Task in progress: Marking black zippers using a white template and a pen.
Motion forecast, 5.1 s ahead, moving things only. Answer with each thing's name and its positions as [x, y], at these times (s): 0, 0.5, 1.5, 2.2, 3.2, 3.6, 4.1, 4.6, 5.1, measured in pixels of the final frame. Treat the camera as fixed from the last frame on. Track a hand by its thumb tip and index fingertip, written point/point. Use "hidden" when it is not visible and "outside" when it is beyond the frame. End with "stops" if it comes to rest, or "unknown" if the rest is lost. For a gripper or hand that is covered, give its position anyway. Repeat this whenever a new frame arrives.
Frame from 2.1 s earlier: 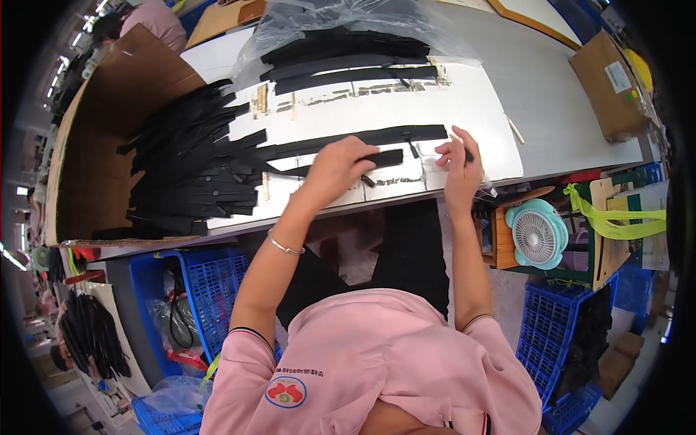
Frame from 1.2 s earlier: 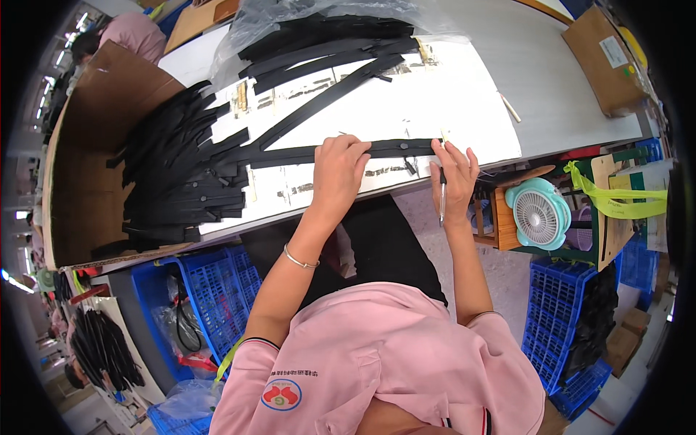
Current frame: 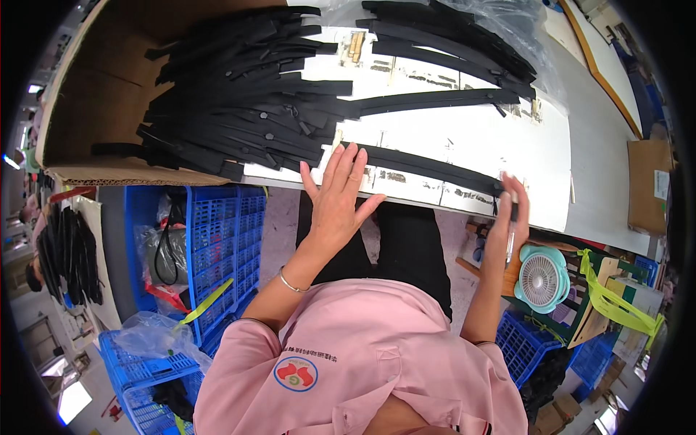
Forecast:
pen with black grip: [512, 226] [433, 155] [422, 156] [490, 167] [476, 168] [511, 212] [488, 237] [494, 238] [529, 223]
black zipper: [428, 166] [435, 166] [434, 166] [434, 167] stops
left hand: [380, 197]/[362, 152] [385, 199]/[365, 152] [386, 201]/[365, 152] [382, 198]/[359, 152] [431, 177]/[434, 169] [427, 176]/[430, 169] [438, 182]/[442, 169] [479, 194]/[487, 179] [482, 189]/[486, 180]
right hand: [505, 194]/[510, 177] [393, 145]/[393, 143] [385, 154]/[386, 161] [463, 156]/[455, 161] [450, 164]/[445, 172] [481, 181]/[482, 168] [496, 207]/[508, 192] [499, 206]/[511, 194] [515, 190]/[520, 182]

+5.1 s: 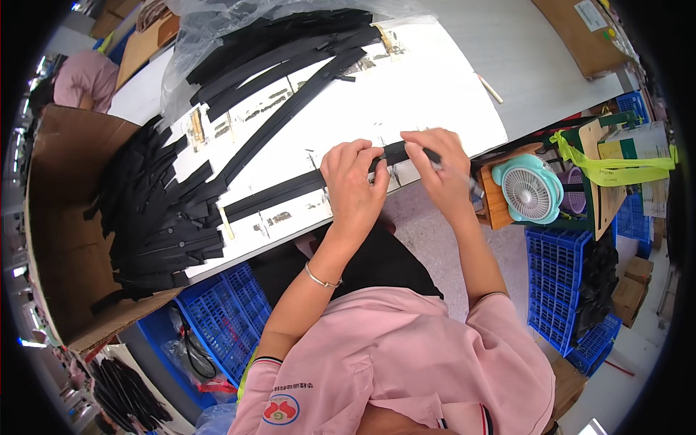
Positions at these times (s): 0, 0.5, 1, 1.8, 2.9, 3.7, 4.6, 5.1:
pen with black grip: [448, 167] [416, 135] [421, 140] [459, 133] [445, 129] [424, 198] [338, 174] [295, 172]
black zipper: [324, 177] [322, 179] [322, 180] [312, 144] [301, 129] stops
black zipper: hidden hidden hidden hidden [150, 208] [305, 183] [315, 182] [315, 183]
left hand: [381, 165]/[378, 154] [381, 165]/[379, 156] [383, 165]/[378, 156] [344, 162]/[329, 135] [200, 174]/[192, 173] [337, 207]/[316, 178] [293, 227]/[257, 207] unknown
right hand: [410, 145]/[409, 133] [387, 137]/[391, 143] [390, 147]/[394, 153] [427, 130]/[420, 139] [413, 127]/[408, 132] [405, 171]/[404, 150] [303, 181]/[300, 175] [267, 189]/[276, 187]

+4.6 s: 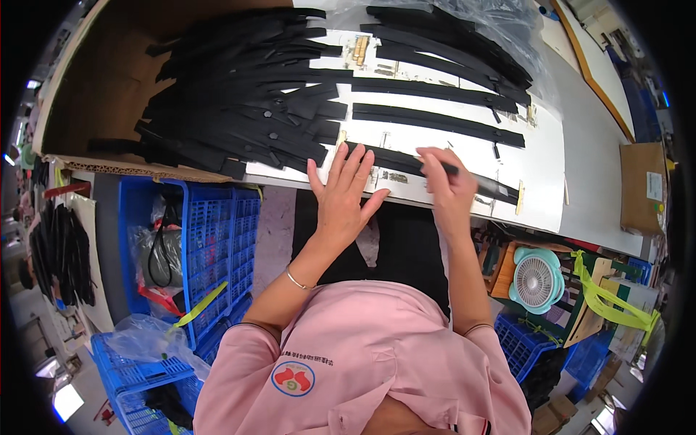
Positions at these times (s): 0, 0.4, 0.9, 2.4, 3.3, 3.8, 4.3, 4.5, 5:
pen with black grip: [465, 177] [425, 150] [420, 154] [479, 171] [506, 183] [522, 188] [513, 186] [520, 193] [513, 190]
right hand: [435, 163]/[431, 156] [392, 146]/[393, 150] [389, 156]/[391, 161] [455, 160]/[450, 162] [481, 173]/[471, 176] [504, 175]/[495, 176] [497, 174]/[492, 178] [503, 180]/[496, 182] [496, 184]/[492, 190]

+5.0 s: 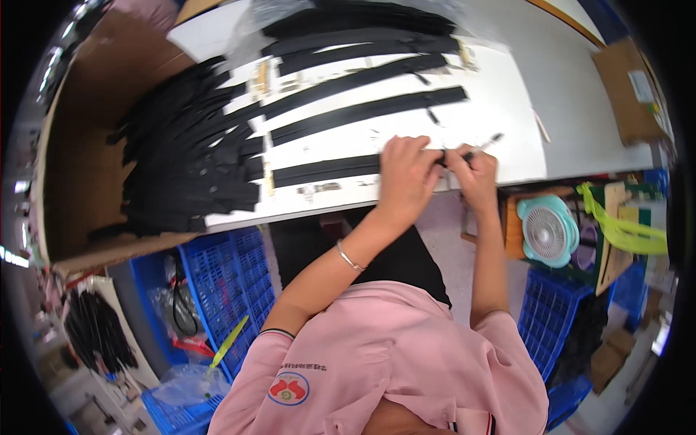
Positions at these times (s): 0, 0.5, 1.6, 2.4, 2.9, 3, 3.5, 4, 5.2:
pen with black grip: [474, 151] [503, 157] [439, 184] [453, 183] [453, 187] [450, 197] [474, 195] [483, 189] [357, 150]
black zipper: [375, 164] [368, 104] stops
black zipper: hidden hidden [314, 163] [343, 168] [355, 166] [355, 166] [369, 160] [377, 162] [369, 165]
left hand: [435, 171]/[435, 154] [401, 129]/[396, 104] [398, 176]/[406, 165] [388, 177]/[379, 169] [391, 168]/[393, 147] [397, 168]/[398, 149] [344, 188]/[330, 153] [334, 208]/[304, 172] [339, 207]/[309, 172]
right hand: [452, 152]/[451, 159] [478, 146]/[468, 152] [410, 172]/[413, 156] [426, 160]/[430, 160] [450, 161]/[458, 151] [449, 168]/[453, 158] [464, 174]/[469, 160] [471, 171]/[474, 158] [323, 155]/[328, 156]

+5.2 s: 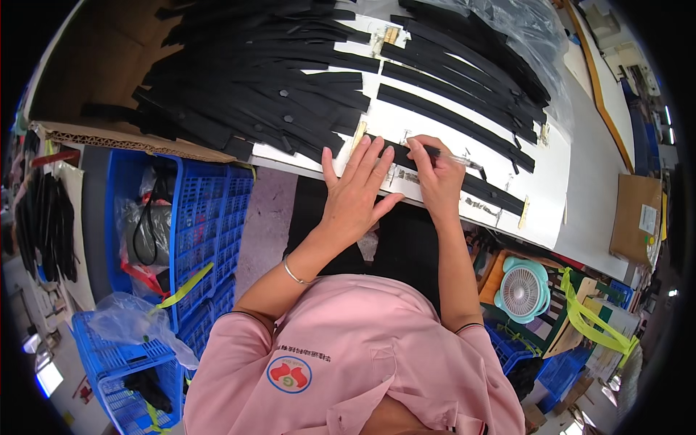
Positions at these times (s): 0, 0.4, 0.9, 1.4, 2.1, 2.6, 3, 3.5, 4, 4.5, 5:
pen with black grip: [444, 156] [433, 155] [481, 176] [488, 177] [485, 181] [493, 185] [531, 204] [521, 198] [517, 201] [536, 217] [537, 214]
black zipper: [448, 174] [449, 173] [442, 172] [445, 173] [446, 174] [447, 174] [447, 174] [445, 174] [445, 173] [447, 166] [454, 122]
left hand: [397, 197]/[389, 152] [394, 197]/[388, 150] [388, 196]/[383, 150] [388, 194]/[382, 150] [445, 181]/[449, 175] [444, 179]/[447, 174] [446, 179]/[450, 174] [487, 198]/[493, 192] [486, 198]/[492, 191] [467, 199]/[479, 178] [351, 123]/[379, 96]
right hand: [412, 144]/[410, 146] [402, 154]/[400, 157] [448, 163]/[442, 164] [467, 165]/[461, 167] [462, 173]/[459, 175] [472, 179]/[465, 183] [515, 190]/[507, 191] [507, 187]/[500, 186] [502, 193]/[495, 197] [521, 202]/[513, 201] [521, 198]/[515, 197]

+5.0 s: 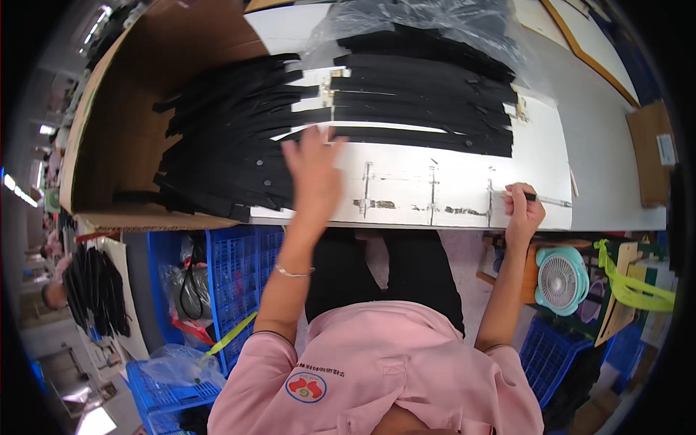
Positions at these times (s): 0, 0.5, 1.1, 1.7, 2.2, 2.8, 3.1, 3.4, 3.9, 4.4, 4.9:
pen with black grip: [537, 198] [523, 199] [505, 242] [506, 234] [408, 175] [404, 178] [405, 179] [475, 180] [470, 179] [465, 182] [499, 193]
black zipper: hidden [364, 169] [419, 188] stops
left hand: [327, 169]/[342, 139] [425, 195]/[421, 172] [426, 226]/[418, 184] [379, 221]/[361, 184] [382, 221]/[363, 183] [382, 220]/[360, 181] [382, 221]/[362, 182] [381, 221]/[359, 183] [429, 236]/[420, 190] [427, 234]/[420, 193] [422, 231]/[418, 193]
right hand: [516, 187]/[509, 188] [508, 185]/[507, 175] [496, 217]/[511, 200] [493, 204]/[498, 186] [377, 173]/[380, 176] [376, 182]/[376, 185] [379, 184]/[377, 190] [443, 173]/[435, 179] [445, 171]/[441, 177] [440, 180]/[437, 187] [471, 186]/[462, 194]

